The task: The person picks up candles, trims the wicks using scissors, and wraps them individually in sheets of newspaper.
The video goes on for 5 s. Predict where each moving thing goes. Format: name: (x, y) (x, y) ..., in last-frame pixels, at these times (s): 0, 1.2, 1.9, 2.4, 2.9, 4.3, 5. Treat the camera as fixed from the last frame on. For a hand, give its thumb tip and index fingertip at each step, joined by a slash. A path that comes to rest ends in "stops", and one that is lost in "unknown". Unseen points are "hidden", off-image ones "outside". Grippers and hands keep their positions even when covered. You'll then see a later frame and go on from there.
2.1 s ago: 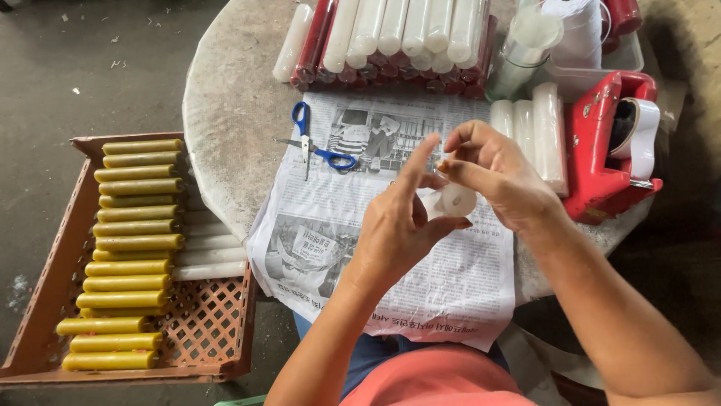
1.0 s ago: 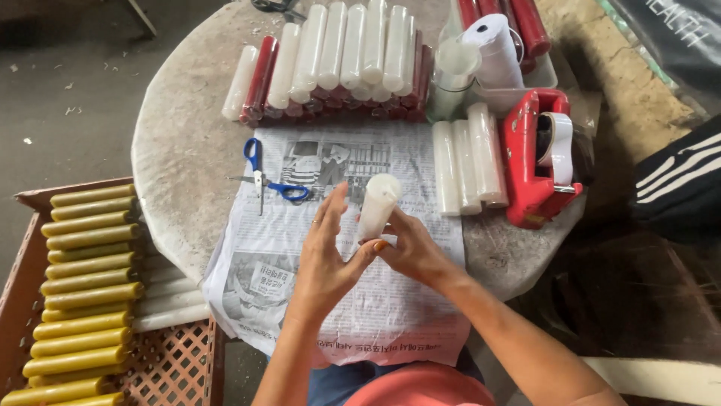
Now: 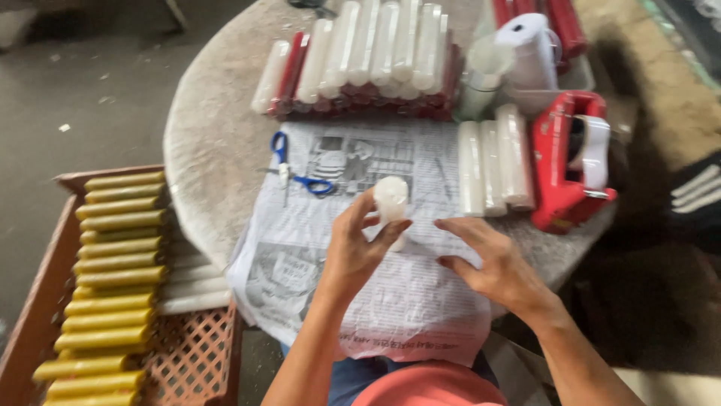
white wrapped candle: (392, 205) (400, 216) (450, 158) stops
white tape roll: (591, 143) (596, 139) (594, 137) (594, 126) (608, 119) (398, 244) (419, 246)
black tape dispenser spool: (577, 141) (586, 134) (583, 132) (583, 129) (599, 121) (394, 245) (414, 251)
left hand: (413, 222)/(392, 188) (426, 236)/(410, 204) (462, 172)/(425, 163) (315, 267)/(309, 252) (315, 268)/(311, 254) (405, 261)/(375, 225) (433, 268)/(403, 227)
right hand: (443, 257)/(435, 222) (578, 144)/(605, 134) (583, 145)/(600, 130) (592, 113)/(595, 113) (620, 105)/(626, 97) (411, 270)/(411, 253) (428, 255)/(430, 249)

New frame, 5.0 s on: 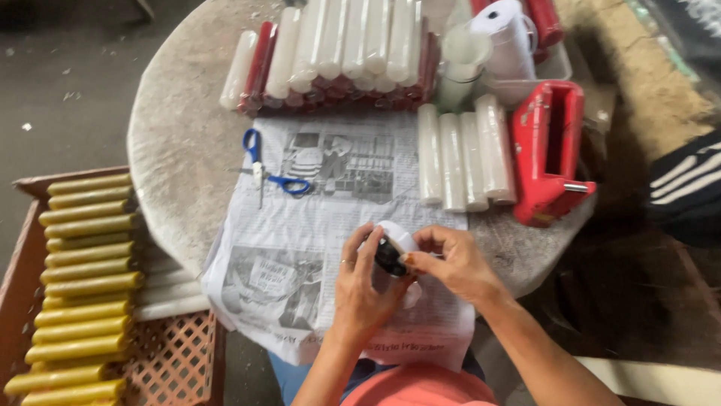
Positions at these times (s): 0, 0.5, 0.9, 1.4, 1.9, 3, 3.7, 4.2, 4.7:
white tape roll: (394, 249) (388, 252) (390, 258) (382, 263) (378, 267) (372, 252) (366, 247) (361, 224) (352, 214)
black tape dispenser spool: (389, 256) (380, 260) (384, 265) (374, 272) (380, 268) (370, 259) (363, 253) (359, 231) (351, 219)
left hand: (410, 272)/(378, 230) (390, 268)/(378, 244) (391, 267)/(387, 257) (377, 280)/(376, 271) (369, 274)/(372, 253) (352, 257)/(344, 246) (366, 252)/(340, 241) (362, 230)/(336, 227) (348, 223)/(324, 221)
right hand: (405, 257)/(407, 251) (400, 267)/(403, 257) (407, 254)/(409, 233) (414, 244)/(415, 235) (393, 251)/(384, 234) (392, 243)/(390, 231) (385, 238)/(384, 224) (378, 212)/(380, 205) (374, 230)/(379, 214)

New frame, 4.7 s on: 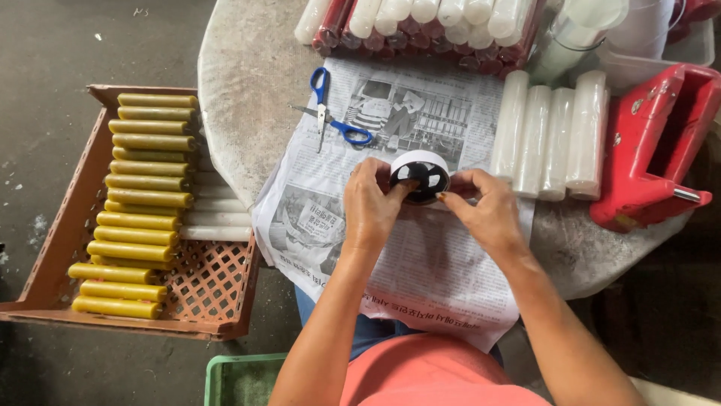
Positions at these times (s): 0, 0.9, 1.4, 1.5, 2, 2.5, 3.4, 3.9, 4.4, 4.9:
white tape roll: (419, 177) (416, 175) (418, 180) (418, 182) (417, 189) (412, 187) (410, 193) (460, 230) (453, 111) (404, 85)
black tape dispenser spool: (419, 182) (416, 180) (418, 186) (418, 187) (418, 190) (412, 188) (409, 190) (395, 171) stops
left hand: (414, 185)/(389, 178) (418, 183)/(389, 172) (421, 189)/(389, 176) (421, 190)/(390, 179) (423, 194)/(386, 189) (415, 191)/(380, 186) (412, 194)/(377, 196) (391, 231)/(364, 207) (415, 249)/(400, 226) (288, 275)/(289, 271)
right hand: (438, 197)/(447, 182) (427, 189)/(447, 175) (429, 188)/(450, 182) (430, 187)/(451, 181) (428, 189)/(448, 187) (423, 200)/(444, 180) (421, 200)/(441, 184) (466, 221)/(475, 203) (452, 115)/(468, 100) (487, 30)/(470, 30)

